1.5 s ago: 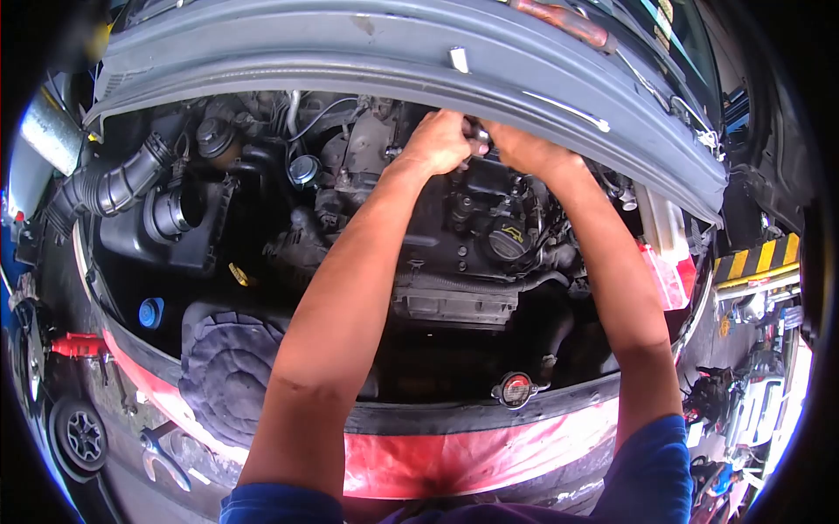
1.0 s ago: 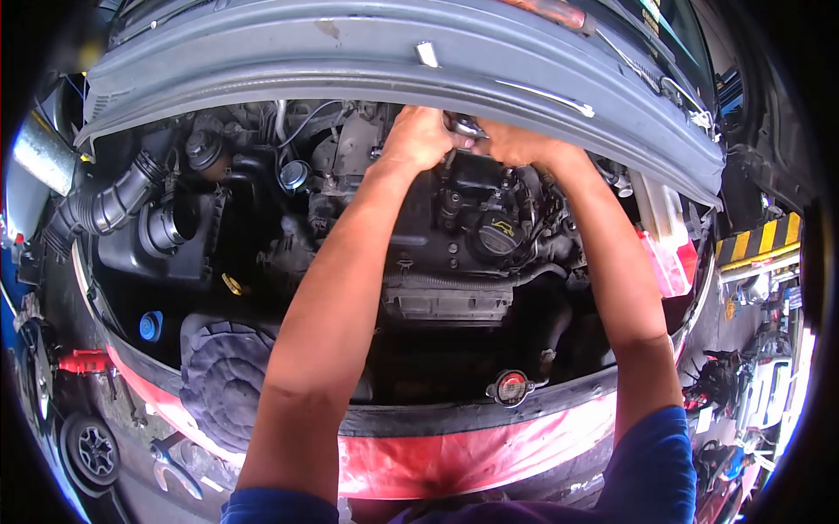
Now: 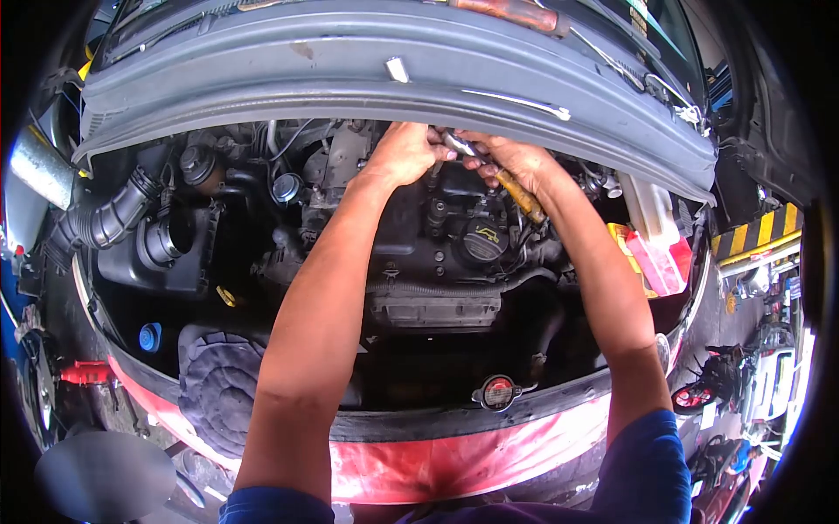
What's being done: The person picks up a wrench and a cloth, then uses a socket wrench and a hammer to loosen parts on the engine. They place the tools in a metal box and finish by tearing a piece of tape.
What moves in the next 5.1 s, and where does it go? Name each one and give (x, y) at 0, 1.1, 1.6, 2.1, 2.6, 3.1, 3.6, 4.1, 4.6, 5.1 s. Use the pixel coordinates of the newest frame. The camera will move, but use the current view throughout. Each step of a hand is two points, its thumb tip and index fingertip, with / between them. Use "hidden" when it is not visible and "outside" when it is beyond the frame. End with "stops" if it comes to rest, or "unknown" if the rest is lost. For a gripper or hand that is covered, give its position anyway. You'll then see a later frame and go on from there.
ratchet wrench with yellow handle: (498, 174) (567, 225) (599, 53) (620, 71) (620, 71) (620, 71) (620, 71) (620, 71) (620, 71) hidden
left hand: (450, 153)/(454, 132) (460, 150)/(445, 138) (454, 153)/(445, 137) (453, 163)/(439, 137) (424, 185)/(425, 172) (424, 185)/(424, 176) (423, 186)/(425, 178) (424, 184)/(426, 171) (421, 185)/(427, 170) (423, 174)/(423, 159)
right hand: (454, 129)/(459, 145) (575, 227)/(575, 209) (612, 62)/(599, 37) (464, 180)/(473, 163) (433, 151)/(440, 138) (439, 151)/(438, 139) (438, 144)/(440, 125) (442, 140)/(447, 128) (446, 144)/(437, 137) (452, 146)/(439, 134)

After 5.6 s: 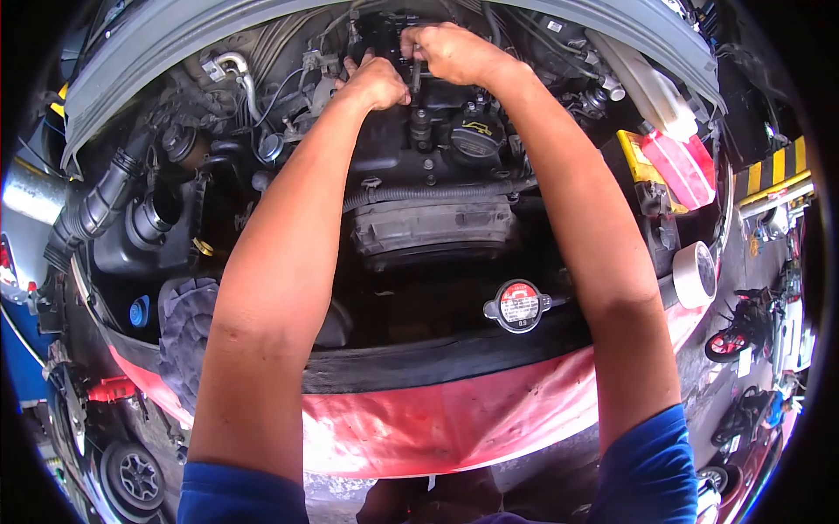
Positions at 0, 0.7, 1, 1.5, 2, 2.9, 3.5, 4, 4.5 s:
metal socket extension bar: (416, 75) (416, 70) (414, 61) (420, 48) (441, 58) (545, 129) hidden hidden (553, 118)
small bolt: hidden hidden hidden (415, 88) (417, 67) (509, 67) hidden hidden hidden
left hand: (402, 101)/(404, 89) (419, 96)/(391, 72) (419, 87)/(396, 76) (423, 78)/(403, 68) (423, 72)/(418, 65) (520, 77)/(514, 72) (715, 164)/(709, 163) (684, 166)/(676, 156) (417, 105)/(414, 95)
right hand: (418, 55)/(413, 50) (410, 47)/(409, 41) (406, 33)/(407, 29) (422, 17)/(432, 14) (445, 38)/(456, 51) (555, 113)/(559, 117) (559, 108)/(563, 109) (569, 95)/(565, 97) (563, 100)/(565, 99)

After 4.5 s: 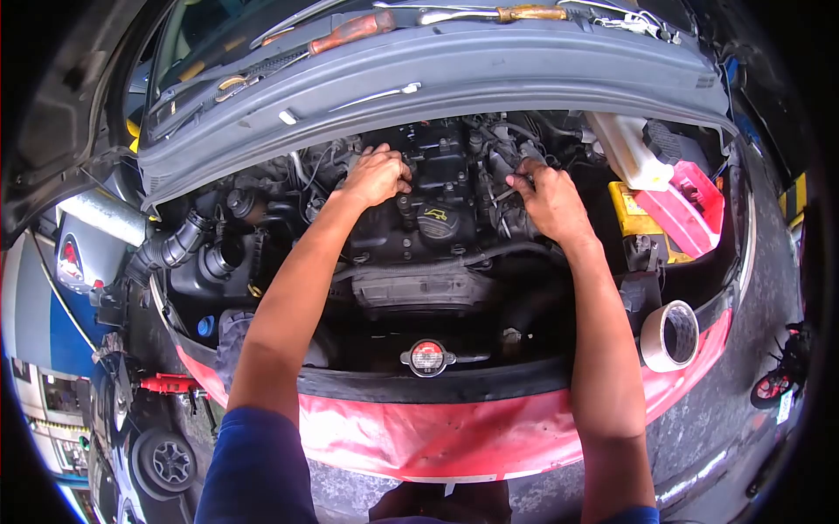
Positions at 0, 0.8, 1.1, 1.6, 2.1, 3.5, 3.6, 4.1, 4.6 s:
dark metal injector clamp: hidden hidden hidden (410, 176) (405, 175) (408, 168) (404, 165) (650, 254) (710, 201)
left hand: (406, 188)/(406, 179) (410, 189)/(406, 178) (409, 189)/(405, 178) (407, 189)/(404, 178) (402, 192)/(402, 183) (405, 187)/(404, 177) (406, 178)/(401, 171) (625, 268)/(648, 237) (716, 205)/(701, 185)
right hand: (512, 177)/(522, 171) (513, 181)/(523, 176) (514, 181)/(523, 176) (513, 182)/(521, 178) (513, 182)/(522, 179) (512, 184)/(522, 181) (512, 184)/(521, 182) (506, 195)/(513, 190) (512, 182)/(514, 180)

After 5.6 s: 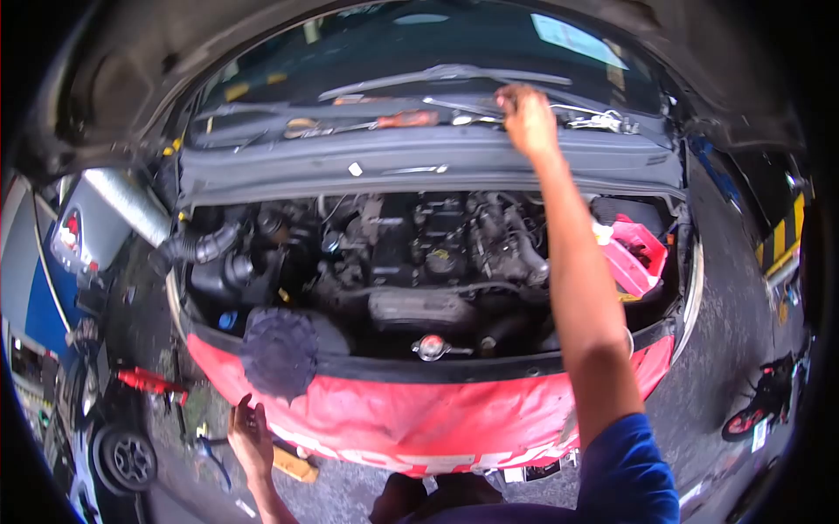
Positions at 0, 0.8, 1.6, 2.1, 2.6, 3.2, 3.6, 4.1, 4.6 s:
chrome socket: hidden hidden hidden hidden (316, 131) (494, 344) (545, 353) hidden hidden
left hand: (258, 406)/(251, 397) (279, 356)/(276, 357) (283, 338)/(273, 337) (298, 133)/(307, 126) (312, 131)/(317, 126) (496, 355)/(494, 343) (558, 360)/(541, 342) (586, 360)/(568, 345) (590, 352)/(581, 335)
right hand: (501, 96)/(501, 94) (451, 282)/(450, 279) (465, 189)/(462, 185) (520, 338)/(517, 332) (520, 346)/(523, 340) (539, 376)/(549, 369) (534, 489)/(538, 486) (509, 482)/(505, 482) (496, 469)/(496, 470)

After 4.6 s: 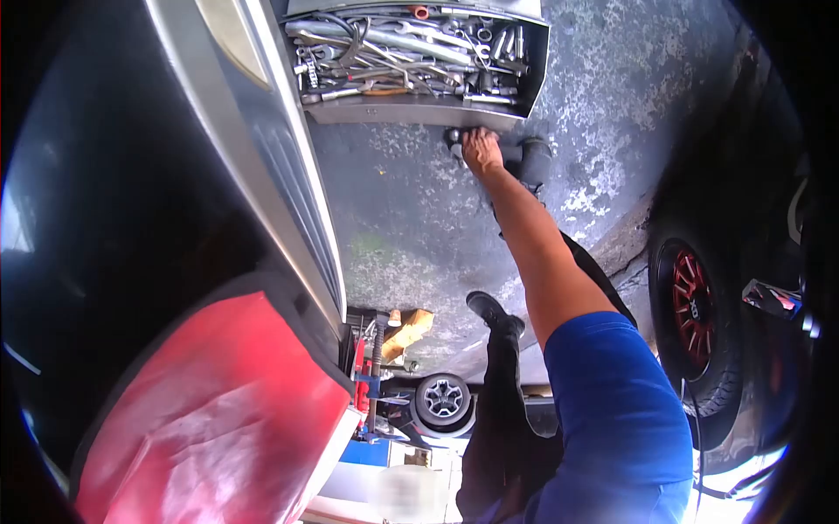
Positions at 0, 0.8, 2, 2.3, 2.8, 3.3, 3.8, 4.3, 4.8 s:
chrome socket: hidden outside (114, 458) (107, 449) (106, 449) (107, 451) (107, 446) stops
black and silver impact wrench: (511, 155) (417, 515) (112, 497) (95, 476) (97, 484) (97, 485) (99, 487) (101, 488) (102, 477)
right hand: (466, 143)/(470, 138) outside (116, 497)/(119, 493) (107, 485)/(101, 468) (107, 491)/(105, 477) (109, 493)/(106, 480) (109, 495)/(102, 479) (110, 495)/(98, 479) (111, 485)/(97, 468)

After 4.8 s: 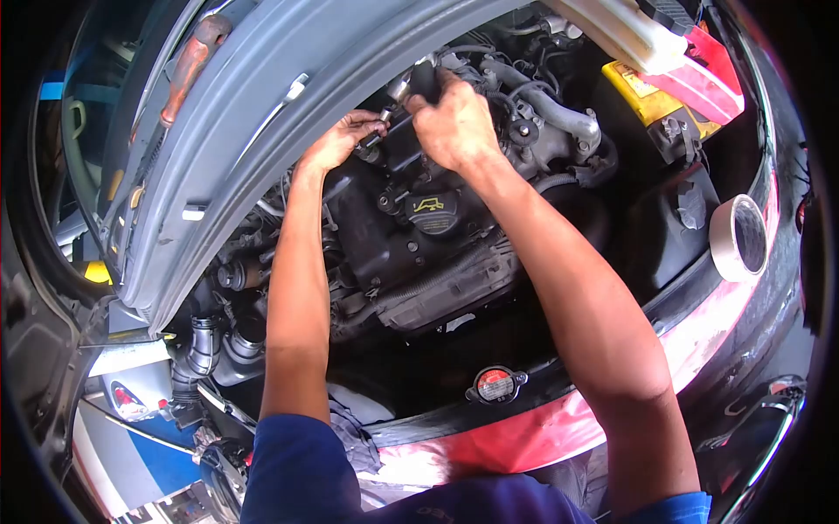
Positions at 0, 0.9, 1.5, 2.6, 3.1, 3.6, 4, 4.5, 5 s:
black and silver impact wrench: (421, 80) (418, 77) (406, 84) (417, 87) (409, 87) (413, 75) (432, 88) (429, 112) (432, 106)
left hand: (382, 124)/(386, 122) (380, 126)/(385, 120) (385, 119)/(389, 115) (386, 116)/(392, 122) (381, 119)/(386, 118) (384, 118)/(390, 122) (295, 125)/(292, 121) (308, 152)/(306, 143) (304, 150)/(305, 138)
right hand: (413, 95)/(438, 82) (410, 89)/(438, 65) (406, 112)/(426, 85) (415, 108)/(438, 86) (410, 109)/(433, 82) (411, 94)/(435, 67) (409, 93)/(428, 73) (407, 101)/(411, 91) (413, 97)/(417, 92)

